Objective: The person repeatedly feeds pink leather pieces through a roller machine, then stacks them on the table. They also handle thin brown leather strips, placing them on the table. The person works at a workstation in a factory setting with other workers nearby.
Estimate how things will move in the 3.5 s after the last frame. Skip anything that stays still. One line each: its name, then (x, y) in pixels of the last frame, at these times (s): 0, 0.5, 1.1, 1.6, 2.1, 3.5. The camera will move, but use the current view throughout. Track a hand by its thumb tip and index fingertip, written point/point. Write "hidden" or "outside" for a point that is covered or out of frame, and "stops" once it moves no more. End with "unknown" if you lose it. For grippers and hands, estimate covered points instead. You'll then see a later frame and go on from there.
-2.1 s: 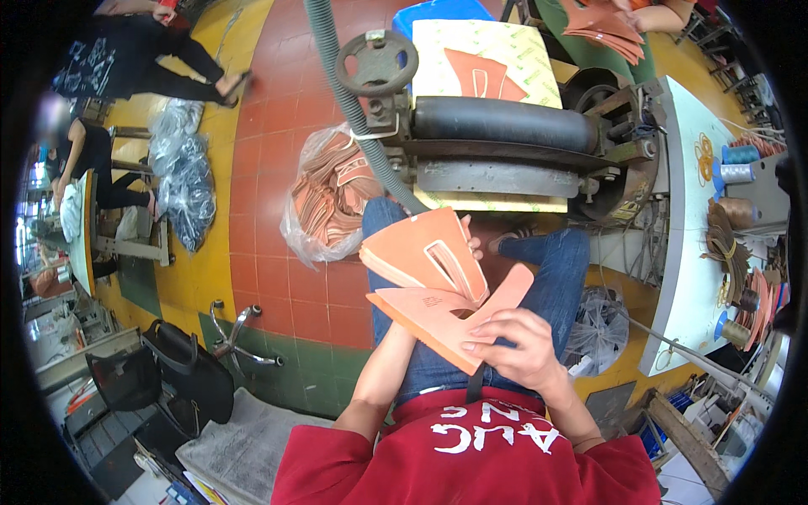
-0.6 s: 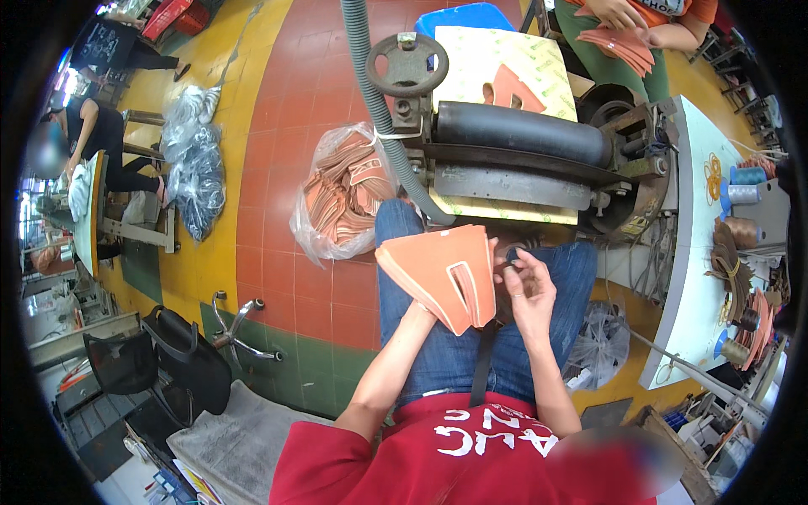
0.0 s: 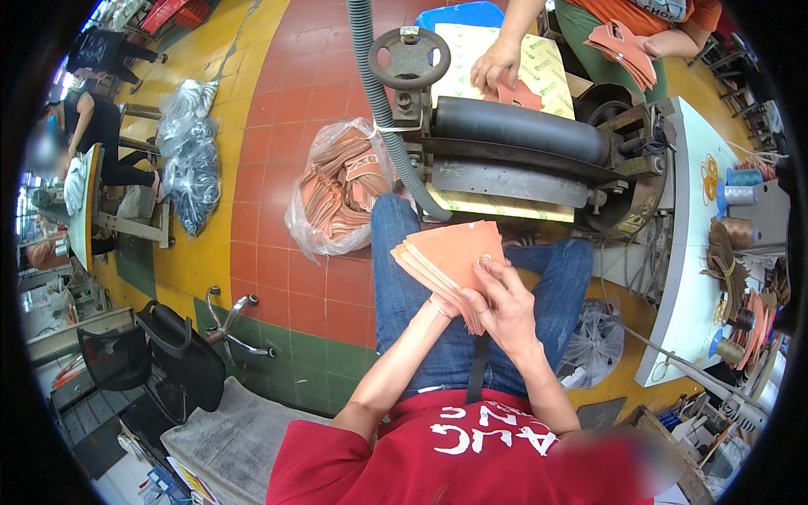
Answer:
right hand: (469, 292)/(478, 265) (468, 300)/(473, 277) (469, 299)/(470, 275) (474, 297)/(474, 279) (480, 281)/(482, 272) (490, 300)/(538, 259)

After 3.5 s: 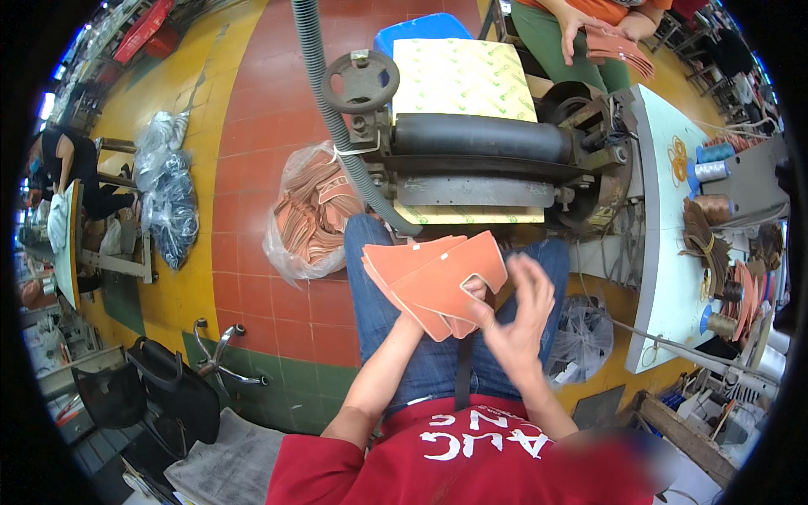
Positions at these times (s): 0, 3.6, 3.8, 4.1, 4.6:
slotted pink leather piece: hidden (445, 268) (464, 273) (488, 257) (601, 224)
right hand: (465, 308)/(508, 263) (470, 271)/(468, 256) (504, 274)/(491, 257) (530, 288)/(510, 264) (591, 285)/(590, 257)

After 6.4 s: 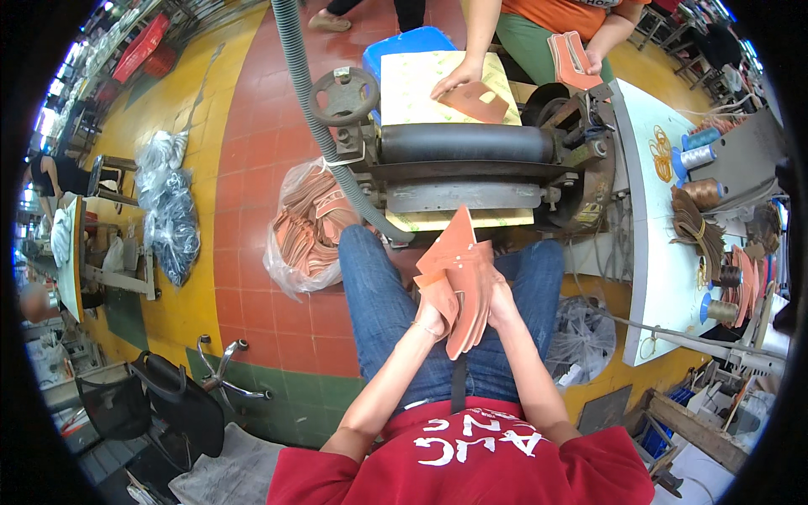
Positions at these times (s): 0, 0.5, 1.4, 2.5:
stack of pink leather pieces: (457, 280) (461, 279) (460, 293) (403, 283)
left hand: (441, 268)/(457, 266) (447, 297)/(437, 277) (384, 270)/(442, 264) (367, 287)/(395, 261)
right hand: (480, 263)/(467, 260) (501, 265)/(483, 259) (470, 311)/(486, 272) (499, 237)/(489, 241)

